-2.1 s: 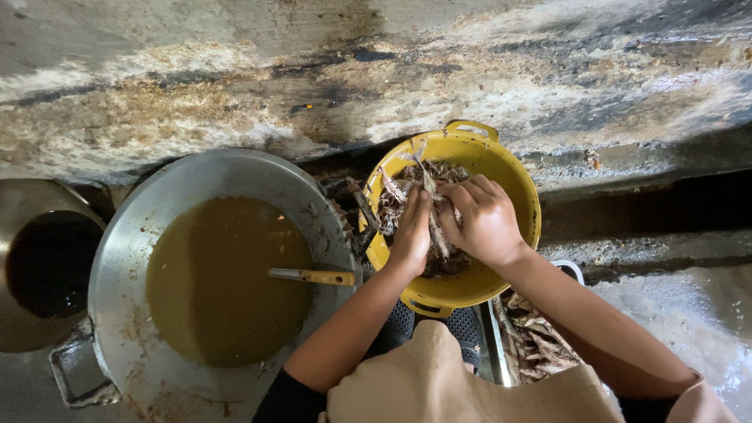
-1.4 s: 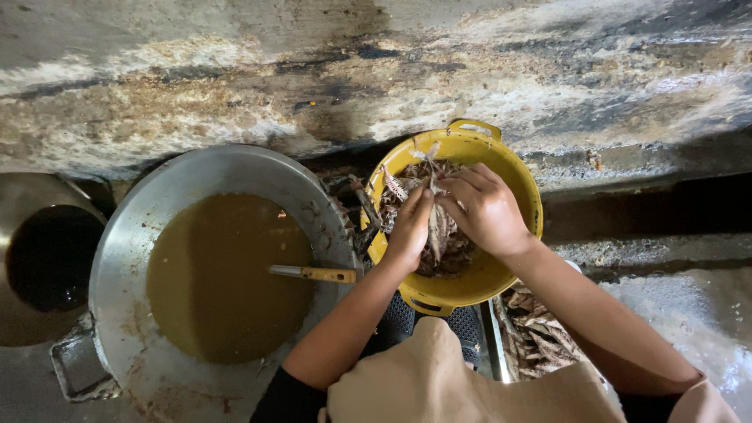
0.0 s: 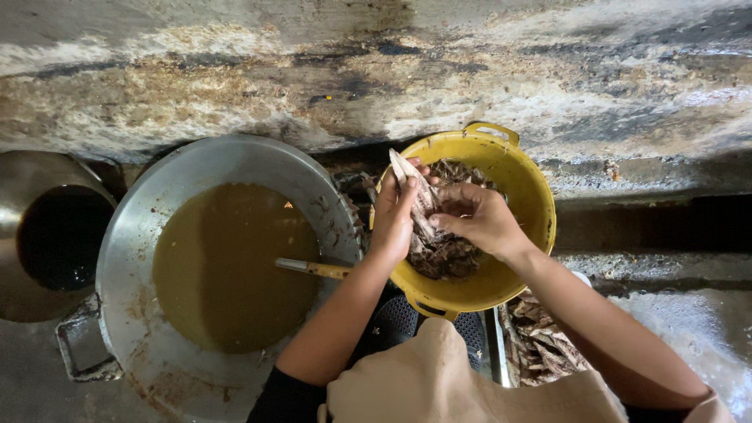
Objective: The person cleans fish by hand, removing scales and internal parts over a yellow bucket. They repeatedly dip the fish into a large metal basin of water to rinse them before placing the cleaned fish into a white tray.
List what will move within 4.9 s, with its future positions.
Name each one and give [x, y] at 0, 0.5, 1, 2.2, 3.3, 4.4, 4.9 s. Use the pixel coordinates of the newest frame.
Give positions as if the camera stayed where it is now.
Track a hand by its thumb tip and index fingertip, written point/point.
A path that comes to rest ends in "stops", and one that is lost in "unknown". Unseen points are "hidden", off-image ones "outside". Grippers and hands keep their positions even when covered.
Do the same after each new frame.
pale piece of fish: [416, 194] [429, 183] [431, 185] [426, 183] [439, 190] [406, 174] [405, 175]
left hand: [412, 180]/[417, 162] [439, 199]/[429, 167] [443, 205]/[437, 174] [437, 200]/[427, 170] [451, 212]/[444, 182] [424, 186]/[393, 160] [422, 188]/[404, 167]
right hand: [436, 221]/[437, 201] [451, 208]/[451, 193] [454, 196]/[453, 179] [454, 194]/[447, 184] [447, 197]/[452, 181] [445, 210]/[443, 200] [455, 200]/[456, 195]

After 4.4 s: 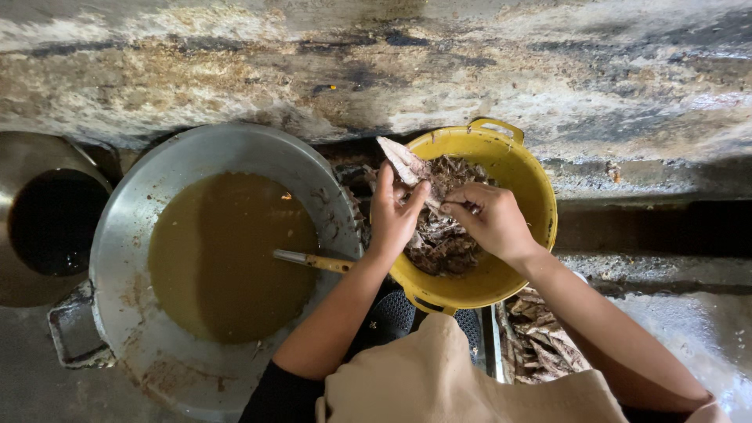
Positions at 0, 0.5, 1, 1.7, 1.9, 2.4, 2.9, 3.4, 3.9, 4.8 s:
pale piece of fish: [410, 172] [409, 172] [413, 174] [411, 177] [408, 177] [421, 178] [408, 177] [441, 184] [457, 213] [454, 214]
left hand: [428, 184]/[397, 157] [426, 187]/[408, 164] [428, 187]/[414, 166] [424, 194]/[410, 165] [425, 192]/[415, 171] [435, 196]/[424, 177] [426, 190]/[411, 173] [428, 193]/[430, 179] [452, 223]/[450, 210] [451, 226]/[451, 208]
right hand: [449, 209]/[448, 200] [460, 200]/[461, 194] [448, 208]/[448, 193] [446, 207]/[441, 195] [451, 203]/[450, 192] [447, 207]/[447, 191] [458, 211]/[448, 197] [476, 189]/[471, 187] [480, 199]/[477, 193] [467, 221]/[460, 194]

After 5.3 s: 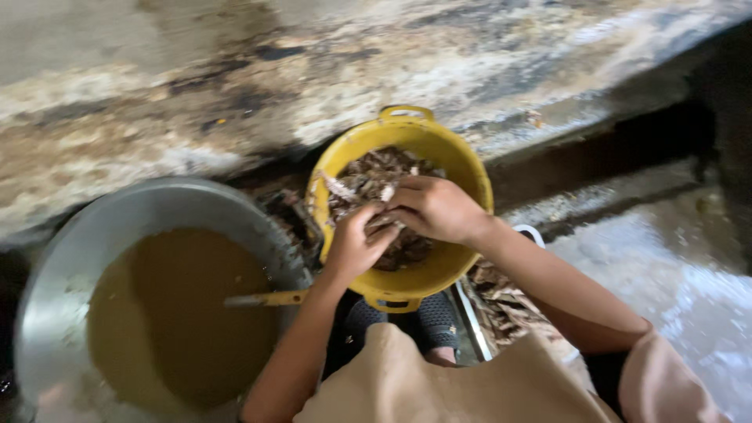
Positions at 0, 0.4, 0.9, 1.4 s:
left hand: [396, 228]/[388, 211] [393, 223]/[385, 206] [387, 214]/[389, 210] [404, 230]/[394, 209]
right hand: [396, 217]/[391, 207] [419, 192]/[420, 186] [421, 202]/[415, 186] [411, 217]/[398, 206]

